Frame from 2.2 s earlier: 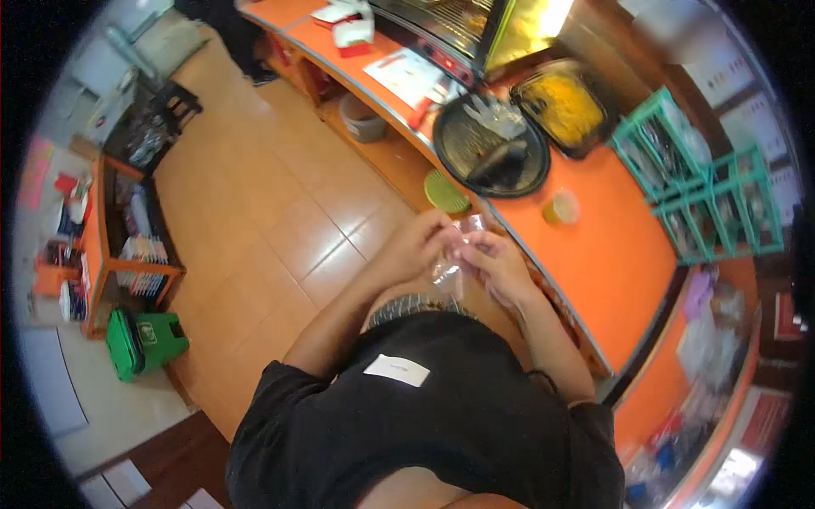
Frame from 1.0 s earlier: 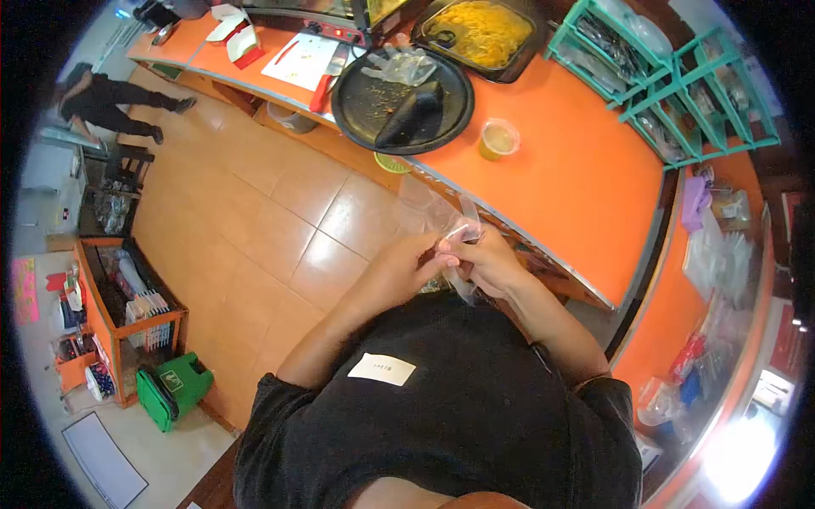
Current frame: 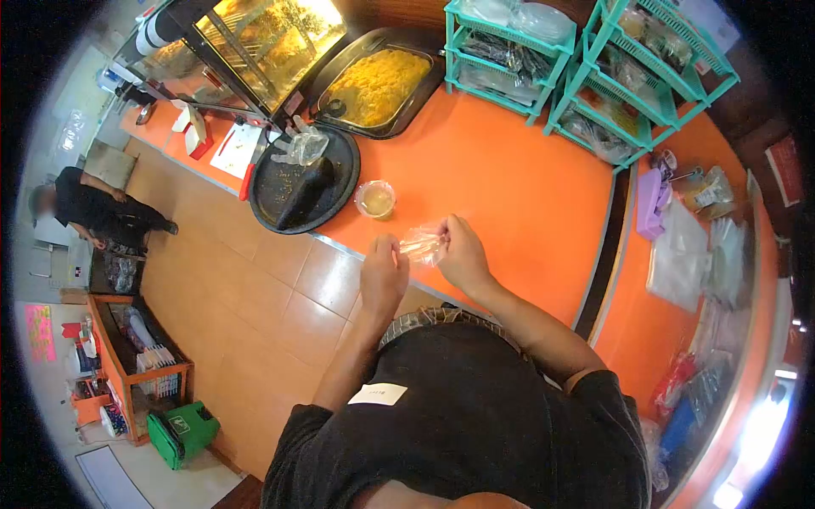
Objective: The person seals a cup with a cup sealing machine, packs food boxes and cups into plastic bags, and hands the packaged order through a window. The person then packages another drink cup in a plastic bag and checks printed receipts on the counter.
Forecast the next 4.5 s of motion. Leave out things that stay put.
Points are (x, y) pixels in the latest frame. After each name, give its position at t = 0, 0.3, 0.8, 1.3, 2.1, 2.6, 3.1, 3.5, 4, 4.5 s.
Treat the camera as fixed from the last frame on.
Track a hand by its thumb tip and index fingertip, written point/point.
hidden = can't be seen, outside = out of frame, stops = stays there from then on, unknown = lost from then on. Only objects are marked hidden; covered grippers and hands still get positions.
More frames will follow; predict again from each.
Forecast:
clear plastic bag: (422, 244) (416, 238) (408, 244) (418, 245) (307, 331) (409, 351) (392, 317) (405, 315) (376, 345) (293, 345)
lidded plastic jug with label: (727, 244) (727, 244) (727, 244) (727, 244) (727, 244) (727, 244) (720, 268) (714, 265) (683, 182) (174, 156)
left hand: (396, 251)/(393, 246) (402, 236)/(395, 231) (376, 231)/(367, 234) (388, 264)/(369, 247) (356, 330)/(357, 320) (392, 330)/(400, 335) (390, 313)/(383, 300) (405, 314)/(397, 302) (377, 336)/(375, 342) (297, 339)/(302, 341)
right hand: (437, 239)/(439, 234) (422, 234)/(426, 222) (429, 225)/(437, 215) (425, 229)/(427, 222) (342, 326)/(336, 331) (413, 379)/(392, 364) (720, 274)/(734, 277) (711, 266)/(725, 265) (683, 209)/(712, 179) (153, 182)/(140, 147)

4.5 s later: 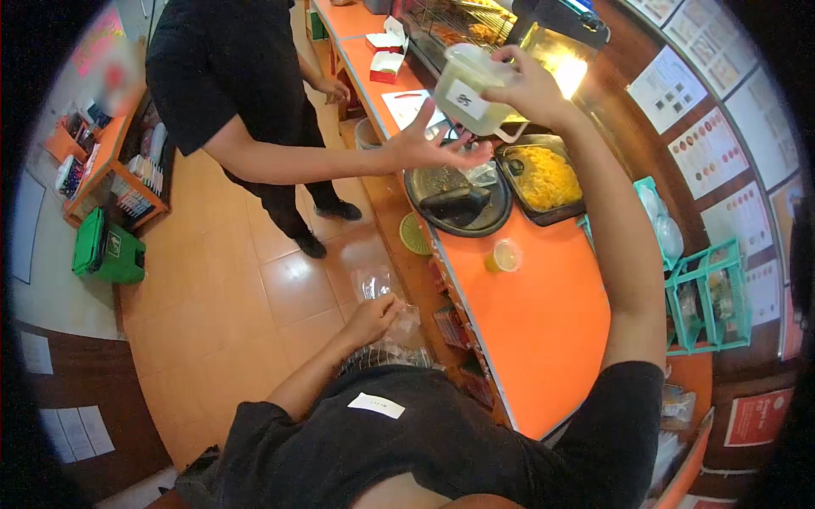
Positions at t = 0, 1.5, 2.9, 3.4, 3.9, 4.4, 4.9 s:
clear plastic bag: (386, 305) (562, 305) (492, 260) (445, 240) (469, 249) (486, 255) (547, 254)
sealed cup of yellow drink: (503, 257) (503, 257) (503, 257) (507, 251) (595, 267) (612, 283) (617, 273)
left hand: (400, 305)/(394, 308) (541, 377)/(555, 369) (468, 262)/(468, 256) (438, 217)/(442, 215) (471, 226)/(472, 226) (487, 237)/(486, 229) (536, 243)/(526, 242)
right hand: (486, 94)/(496, 60) (571, 298)/(558, 285) (516, 275)/(498, 258) (493, 245)/(518, 244) (585, 266)/(592, 269) (604, 281)/(616, 286) (620, 271)/(629, 259)

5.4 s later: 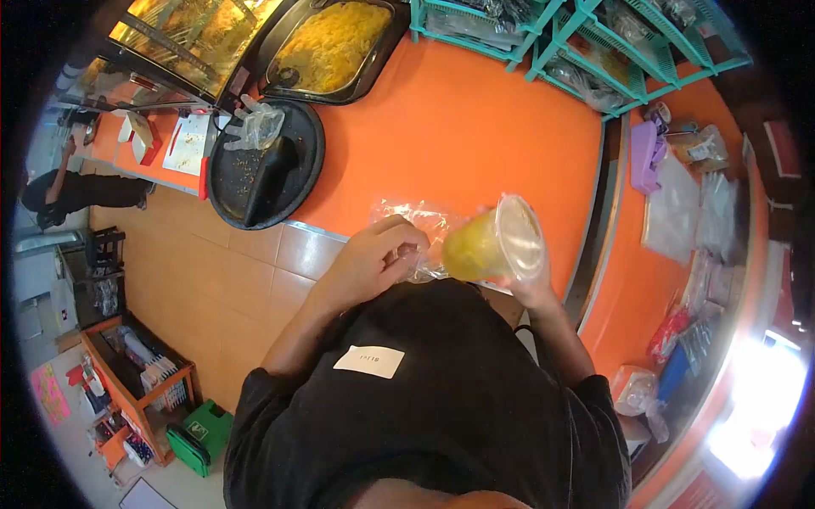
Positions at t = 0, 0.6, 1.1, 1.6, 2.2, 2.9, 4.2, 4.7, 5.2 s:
clear plastic bag: (420, 238) (450, 307) (479, 289) (492, 293) (481, 314) (475, 299) (353, 206) (423, 207) (392, 281)
sealed cup of yellow drink: (494, 244) (474, 299) (492, 313) (494, 317) (476, 308) (465, 316) (364, 258) (405, 249) (401, 289)
left hand: (417, 261)/(417, 254) (472, 356)/(452, 328) (479, 330)/(473, 331) (479, 364)/(465, 350) (482, 388)/(471, 387) (446, 319)/(450, 325) (340, 286)/(384, 235) (357, 259)/(379, 178) (395, 270)/(438, 310)
right hand: (491, 282)/(502, 200) (473, 322)/(463, 271) (514, 303)/(500, 282) (509, 310)/(512, 294) (483, 310)/(490, 296) (551, 347)/(531, 222) (363, 230)/(366, 207) (422, 237)/(424, 217) (423, 277)/(429, 230)

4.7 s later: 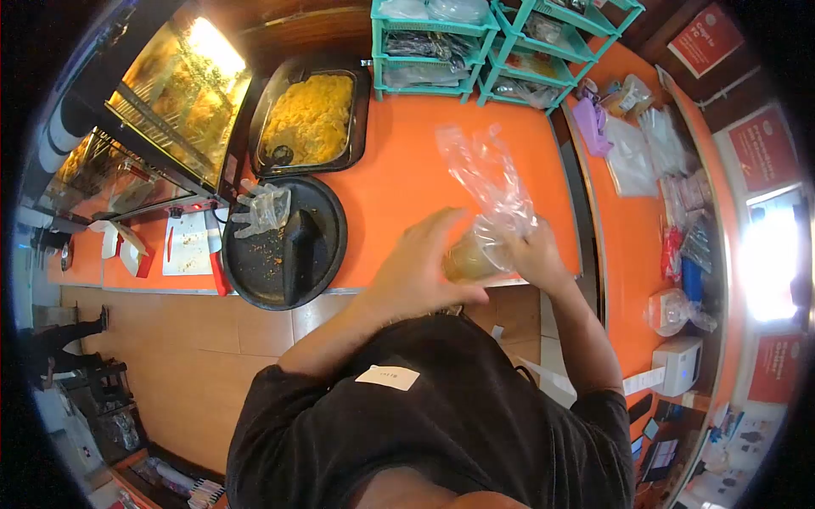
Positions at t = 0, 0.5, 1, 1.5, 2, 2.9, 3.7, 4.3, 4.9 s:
clear plastic bag: (490, 210) (494, 270) (579, 278) (598, 240) (510, 232) (514, 239) stops
sealed cup of yellow drink: (479, 253) (498, 278) (580, 265) (598, 226) (507, 226) (505, 235) stops
left hand: (469, 258)/(447, 201) (504, 252)/(537, 274) (571, 250)/(578, 238) (595, 230)/(597, 222) (507, 231)/(501, 229) (508, 242)/(501, 233) stops
right hand: (500, 231)/(491, 219) (508, 264)/(501, 225) (582, 246)/(581, 236) (621, 199)/(614, 189) (593, 86)/(590, 84) (585, 85)/(583, 85) (584, 90)/(583, 88) (590, 83)/(591, 83) (593, 82)/(594, 82)

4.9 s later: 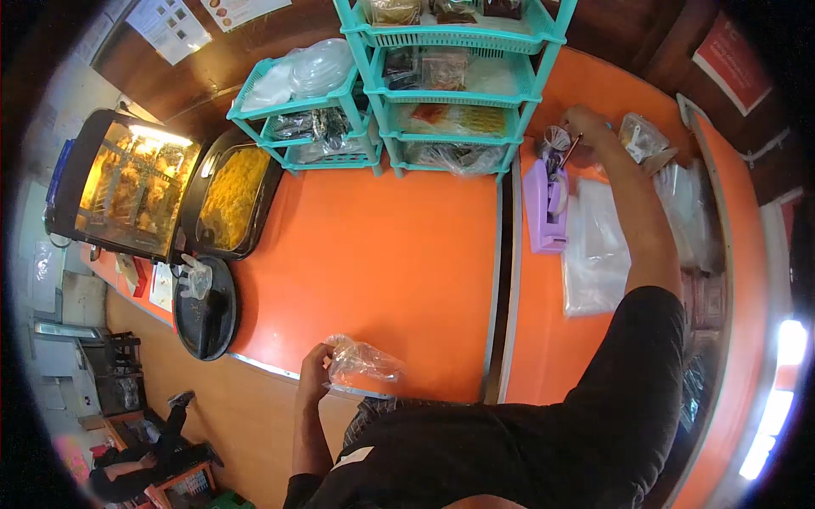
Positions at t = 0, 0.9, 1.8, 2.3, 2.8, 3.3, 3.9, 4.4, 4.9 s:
clear plastic bag: (360, 360) (357, 373) (339, 389) (343, 386) (343, 360) (327, 354) (337, 361) (335, 367) (345, 387)
sealed cup of yellow drink: (344, 355) (343, 359) (327, 366) (339, 372) (342, 367) (352, 364) (354, 369) (354, 368) (355, 378)
thin twist tie: hidden (534, 256) (345, 356) hidden hidden hidden (359, 371) (354, 372) hidden
left hand: (340, 362)/(336, 357) (336, 363)/(338, 353) (328, 373)/(327, 368) (342, 366)/(338, 354) (341, 356)/(343, 350) (344, 356)/(349, 353) (347, 362)/(352, 357) (346, 364)/(352, 357) (352, 380)/(357, 373)
right hand: (569, 129)/(571, 128) (525, 280)/(513, 279) (345, 357)/(342, 350) (342, 365)/(342, 352) (357, 386)/(363, 376) (349, 379)/(349, 372) (358, 373)/(362, 369) (356, 378)/(359, 375) (363, 375)/(366, 371)

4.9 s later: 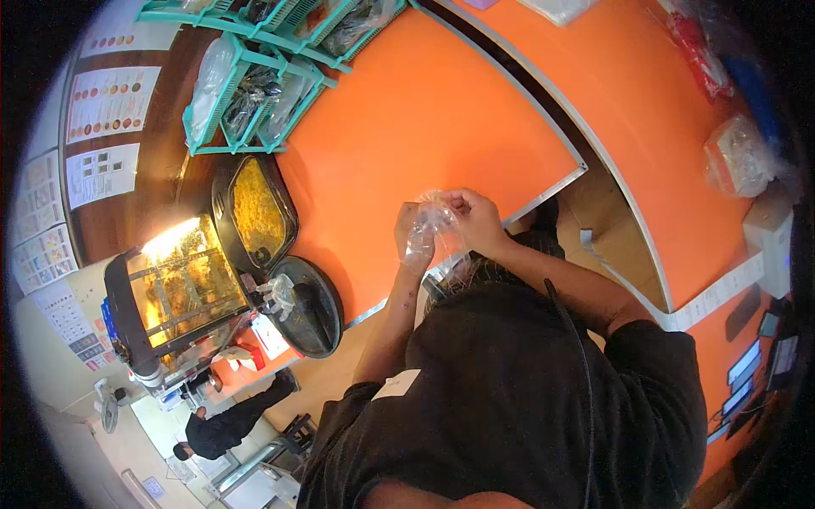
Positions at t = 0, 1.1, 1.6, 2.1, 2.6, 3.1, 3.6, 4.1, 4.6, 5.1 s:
clear plastic bag: (433, 227) (533, 218) (705, 138) (723, 168) stops
sealed cup of yellow drink: (437, 213) (546, 202) (699, 156) (724, 182) stops
printed receipt strip: (716, 294) (716, 294) (727, 302) (735, 308) (741, 325) (742, 327) (746, 328) (752, 329) (747, 323) (737, 311)
left hand: (436, 217)/(437, 208) (526, 183)/(533, 172) (686, 131)/(681, 118) (688, 165)/(681, 145) (703, 345)/(701, 337) (709, 347)/(713, 330) (733, 313)/(737, 284) (735, 333)/(744, 327) (730, 327)/(733, 325) (716, 310)/(721, 281)
right hand: (444, 206)/(446, 202) (653, 256)/(652, 252) (738, 281)/(736, 275) (736, 294)/(732, 283) (736, 313)/(730, 302) (725, 322)/(722, 317) (731, 328)/(727, 323) (724, 326)/(723, 319) (721, 322)/(720, 315) (716, 317)/(715, 313)

